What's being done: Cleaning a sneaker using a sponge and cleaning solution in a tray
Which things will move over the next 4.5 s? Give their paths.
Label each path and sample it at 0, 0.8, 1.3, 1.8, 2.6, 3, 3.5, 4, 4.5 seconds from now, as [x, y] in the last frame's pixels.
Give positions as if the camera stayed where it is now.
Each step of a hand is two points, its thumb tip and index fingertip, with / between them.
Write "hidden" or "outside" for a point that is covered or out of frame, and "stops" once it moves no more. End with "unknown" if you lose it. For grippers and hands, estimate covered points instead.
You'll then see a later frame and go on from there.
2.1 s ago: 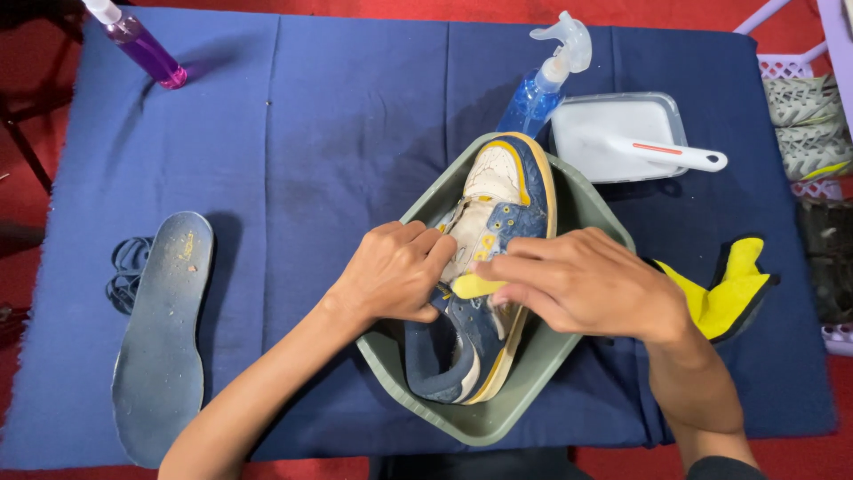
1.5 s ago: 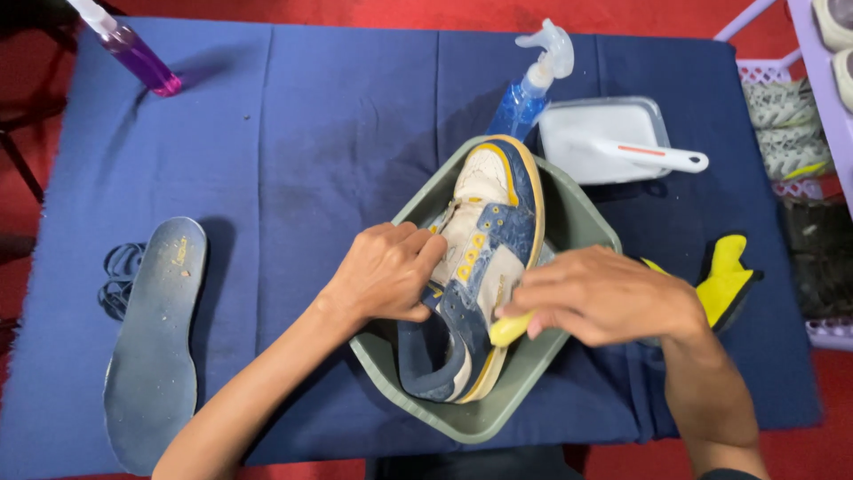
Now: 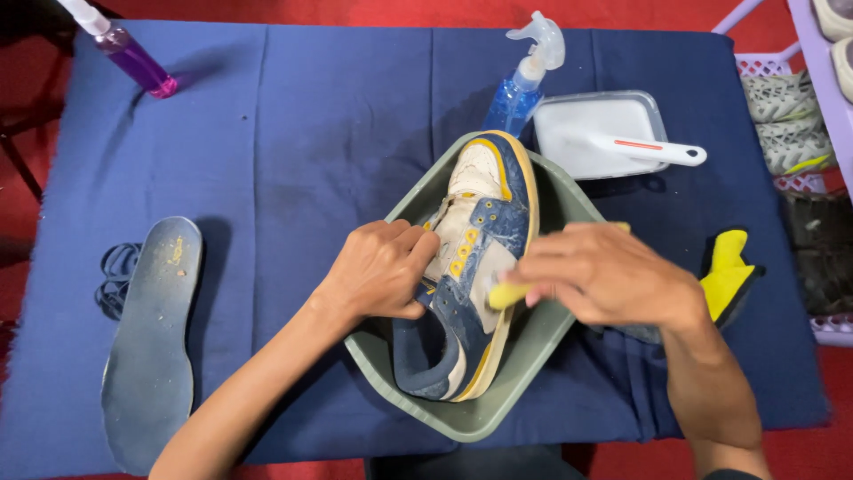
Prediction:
yellow-handled scrub brush: [514, 291] [618, 223] [613, 229] [632, 245] stops
yellow and grey cloth: [720, 283] [720, 283] [720, 283] [660, 306] [705, 269] [548, 198] [538, 190] [596, 197] [582, 222]
right hand: [517, 302]/[520, 297] [633, 224]/[623, 213] [608, 238]/[593, 201] [650, 307]/[654, 283] [761, 233]/[773, 219] [530, 204]/[496, 191] [515, 216]/[477, 216] [515, 232]/[479, 231] [509, 264]/[475, 259]

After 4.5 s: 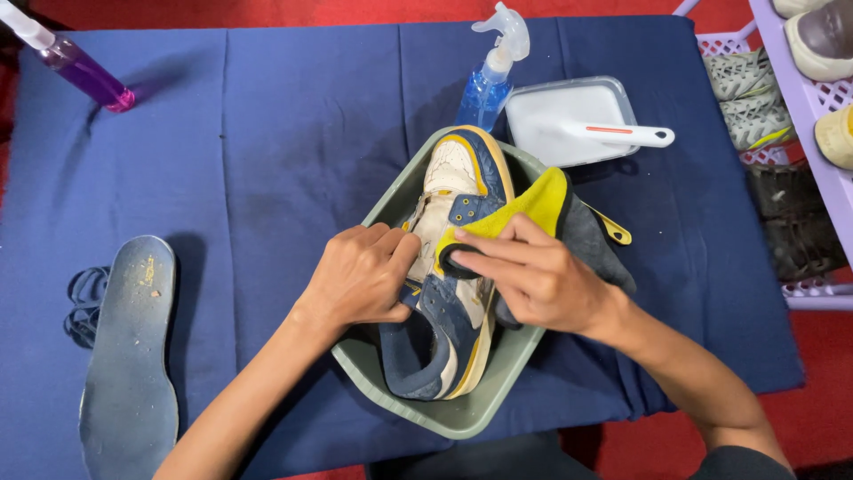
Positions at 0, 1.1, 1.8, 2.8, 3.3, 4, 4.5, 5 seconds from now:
yellow and grey cloth: [546, 220] [531, 250] [541, 260] [541, 245] [508, 252] [546, 219] [532, 222] [532, 222]
right hand: [489, 259]/[454, 257] [496, 306]/[454, 318] [524, 337]/[484, 334] [527, 283]/[496, 265] [528, 217]/[502, 211] [474, 223]/[437, 230] [486, 257]/[428, 292] [492, 245]/[436, 280]

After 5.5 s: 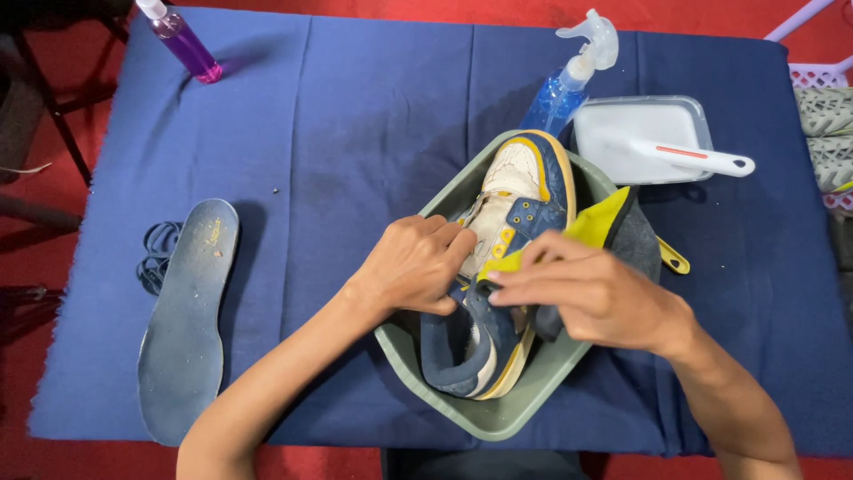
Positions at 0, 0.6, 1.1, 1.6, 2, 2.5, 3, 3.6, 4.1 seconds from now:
yellow and grey cloth: [602, 237] [600, 233] [606, 229] [609, 233] [594, 252] [603, 242] [605, 239] [606, 239] [586, 256]
right hand: [554, 276]/[494, 303] [565, 274]/[508, 286] [556, 249]/[502, 250] [554, 242]/[501, 244] [556, 223]/[513, 223] [539, 282]/[493, 291] [538, 281]/[493, 288] [549, 281]/[493, 292] [562, 226]/[511, 224]

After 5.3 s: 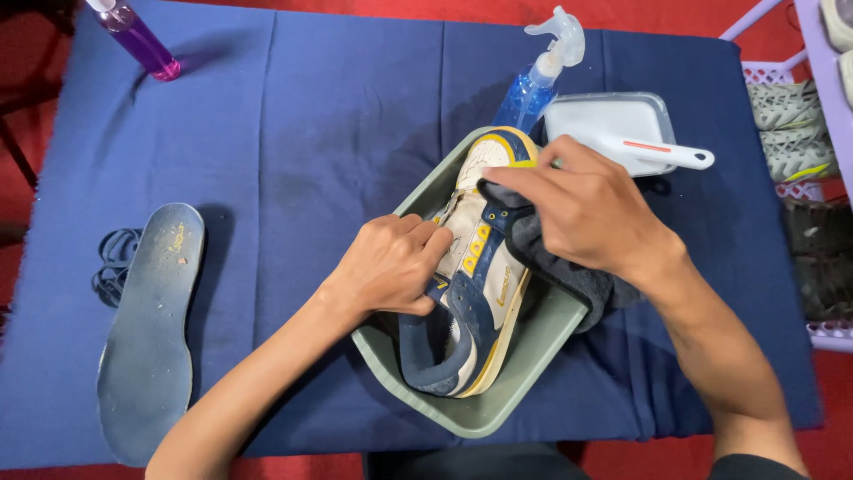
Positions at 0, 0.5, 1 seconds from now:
yellow and grey cloth: [560, 264] [529, 255] [553, 268]
right hand: [552, 183]/[489, 170] [537, 212]/[505, 158] [558, 220]/[523, 195]

